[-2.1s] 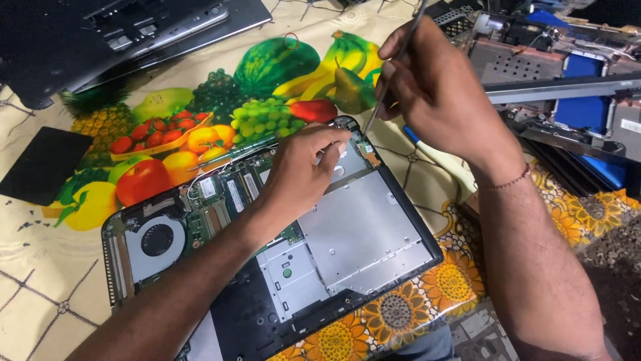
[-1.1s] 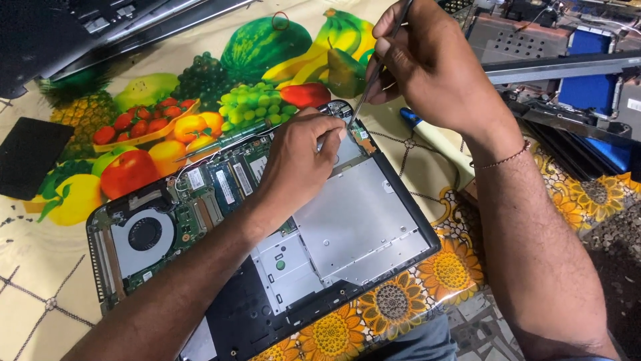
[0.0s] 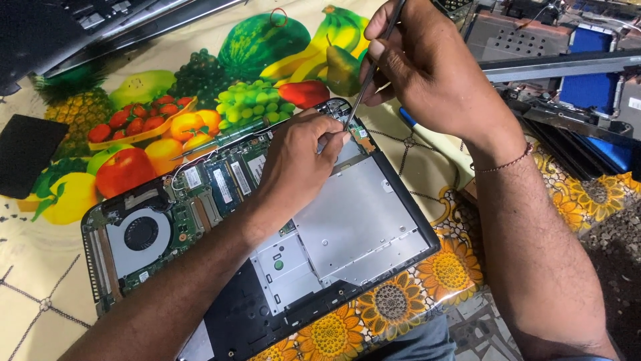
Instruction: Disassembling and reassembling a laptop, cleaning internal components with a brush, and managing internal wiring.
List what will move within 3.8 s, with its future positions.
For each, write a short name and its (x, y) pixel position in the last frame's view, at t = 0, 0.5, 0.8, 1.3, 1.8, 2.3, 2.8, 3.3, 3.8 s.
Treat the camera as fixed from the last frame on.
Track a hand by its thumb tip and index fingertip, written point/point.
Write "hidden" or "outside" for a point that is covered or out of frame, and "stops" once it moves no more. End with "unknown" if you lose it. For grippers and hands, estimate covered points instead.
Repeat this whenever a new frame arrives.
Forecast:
right hand: (373, 40)/(375, 39) (375, 37)/(379, 38) (375, 44)/(380, 48) (371, 54)/(370, 56) (369, 55)/(371, 56) (377, 69)/(364, 60) (376, 53)/(373, 47) (381, 32)/(379, 33) (375, 36)/(376, 38)

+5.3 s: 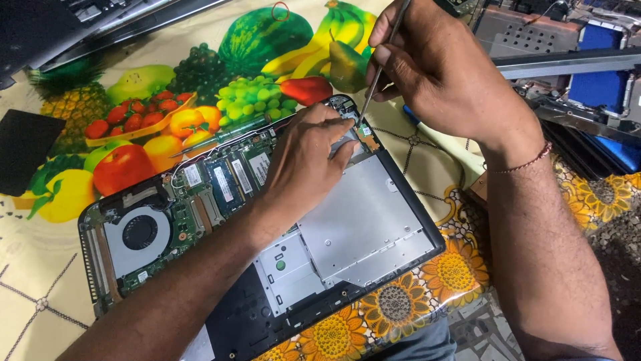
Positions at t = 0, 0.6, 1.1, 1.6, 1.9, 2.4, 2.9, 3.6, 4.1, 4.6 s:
long screwdriver with red handle: (384, 58) (380, 59) (377, 58) (375, 60) (380, 59) (383, 57) (387, 55) (373, 49) (371, 53) (373, 48)
left hand: (355, 147)/(350, 117) (355, 147)/(351, 120) (355, 146)/(351, 120) (355, 147)/(351, 120) (354, 147)/(351, 119) (360, 123)/(363, 114) (357, 120)/(352, 134) (359, 121)/(352, 129) (359, 120)/(353, 127) (358, 120)/(348, 133)
right hand: (381, 45)/(379, 45) (378, 52)/(377, 48) (376, 56)/(373, 53) (367, 64)/(375, 64) (364, 59)/(384, 70) (338, 51)/(397, 90) (365, 52)/(379, 75) (348, 49)/(387, 63) (355, 45)/(372, 69) (355, 55)/(374, 64)

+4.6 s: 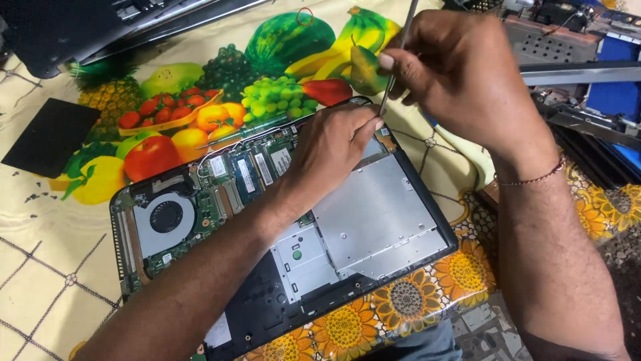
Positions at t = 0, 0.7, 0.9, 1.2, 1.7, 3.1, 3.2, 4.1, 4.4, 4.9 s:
long screwdriver with red handle: (399, 54) (407, 44) outside (392, 85) (354, 88) (349, 77) stops
left hand: (378, 123)/(368, 135) (306, 23)/outside (225, 15)/(208, 31) (134, 173)/(144, 154) (97, 211)/(104, 187) (168, 201)/(198, 176) (193, 179)/(224, 150) (226, 169)/(245, 154) (230, 167)/(245, 156) (222, 163)/(244, 148)
right hand: (380, 60)/(398, 69) (387, 66)/(396, 88) (430, 34)/(418, 54) (407, 102)/(424, 115) (360, 113)/(371, 117) (282, 142)/(259, 141) (279, 145)/(259, 139) (283, 137)/(268, 137) (281, 144)/(276, 149) (277, 143)/(272, 154)

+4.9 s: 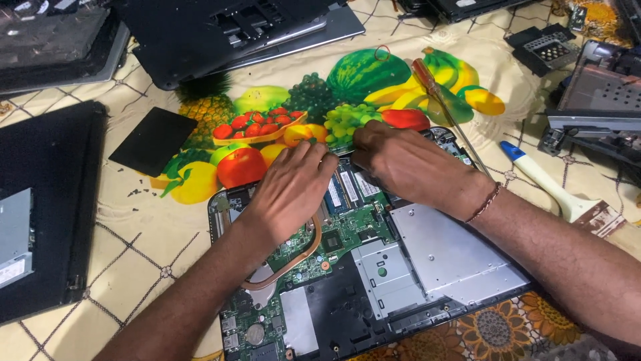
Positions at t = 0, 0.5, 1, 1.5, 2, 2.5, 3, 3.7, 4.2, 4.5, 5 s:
left hand: (313, 174)/(331, 162) (316, 174)/(337, 163) (316, 174)/(337, 159) (317, 172)/(342, 151) (321, 175)/(339, 165) (318, 174)/(336, 164) (317, 176)/(332, 164) (319, 176)/(334, 161) (319, 173)/(335, 163) (319, 174)/(336, 167) (313, 177)/(331, 158)
right hand: (369, 160)/(360, 170) (375, 144)/(366, 144) (371, 158)/(359, 155) (369, 157)/(358, 154) (364, 155)/(359, 157) (362, 156)/(360, 157) (372, 168)/(367, 168) (375, 174)/(364, 171) (361, 168)/(359, 172) (362, 164)/(359, 168) (361, 161)/(357, 167)

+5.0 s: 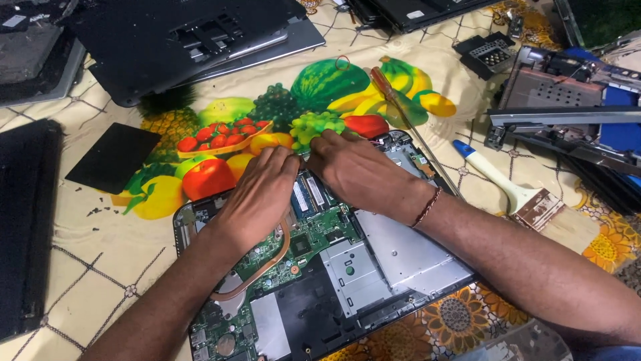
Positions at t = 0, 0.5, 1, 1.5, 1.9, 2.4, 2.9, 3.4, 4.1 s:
left hand: (279, 185)/(296, 165) (291, 190)/(300, 174) (294, 187)/(295, 174) (293, 187)/(294, 179) (291, 185)/(300, 165) (286, 186)/(300, 164) (288, 189)/(296, 170) (286, 193)/(293, 169) (220, 149)/(228, 136)
right hand: (323, 166)/(321, 172) (332, 175)/(327, 175) (323, 182)/(324, 187) (321, 173)/(326, 179) (328, 170)/(320, 170) (325, 177)/(320, 171) (341, 182)/(323, 170) (342, 187)/(323, 169) (342, 154)/(333, 141)

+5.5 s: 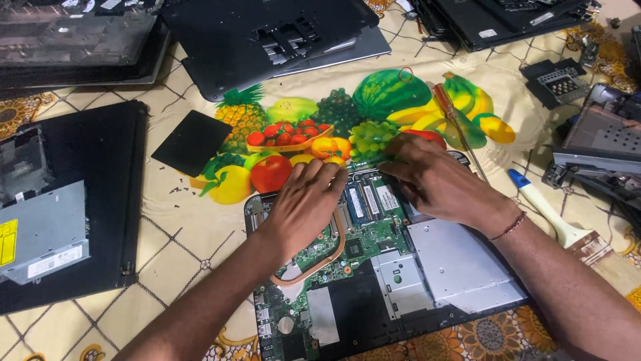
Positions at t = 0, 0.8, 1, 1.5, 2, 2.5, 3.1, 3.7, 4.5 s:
black laptop bottom cover: (268, 38) (268, 38) (268, 38) (268, 38) (278, 27) (288, 18) (339, 87) (366, 130) outside
left hand: (326, 193)/(340, 173) (150, 116)/(147, 94) (181, 133)/(157, 112) (193, 118)/(176, 102) (203, 61)/(209, 71) (216, 52)/(222, 48) (148, 155)/(163, 130) outside/(62, 185) outside
right hand: (400, 184)/(378, 168) (414, 176)/(384, 154) (429, 163)/(413, 159) (461, 137)/(447, 128) (441, 149)/(428, 138) (434, 151)/(425, 142) (478, 139)/(548, 62) outside (537, 326)/outside

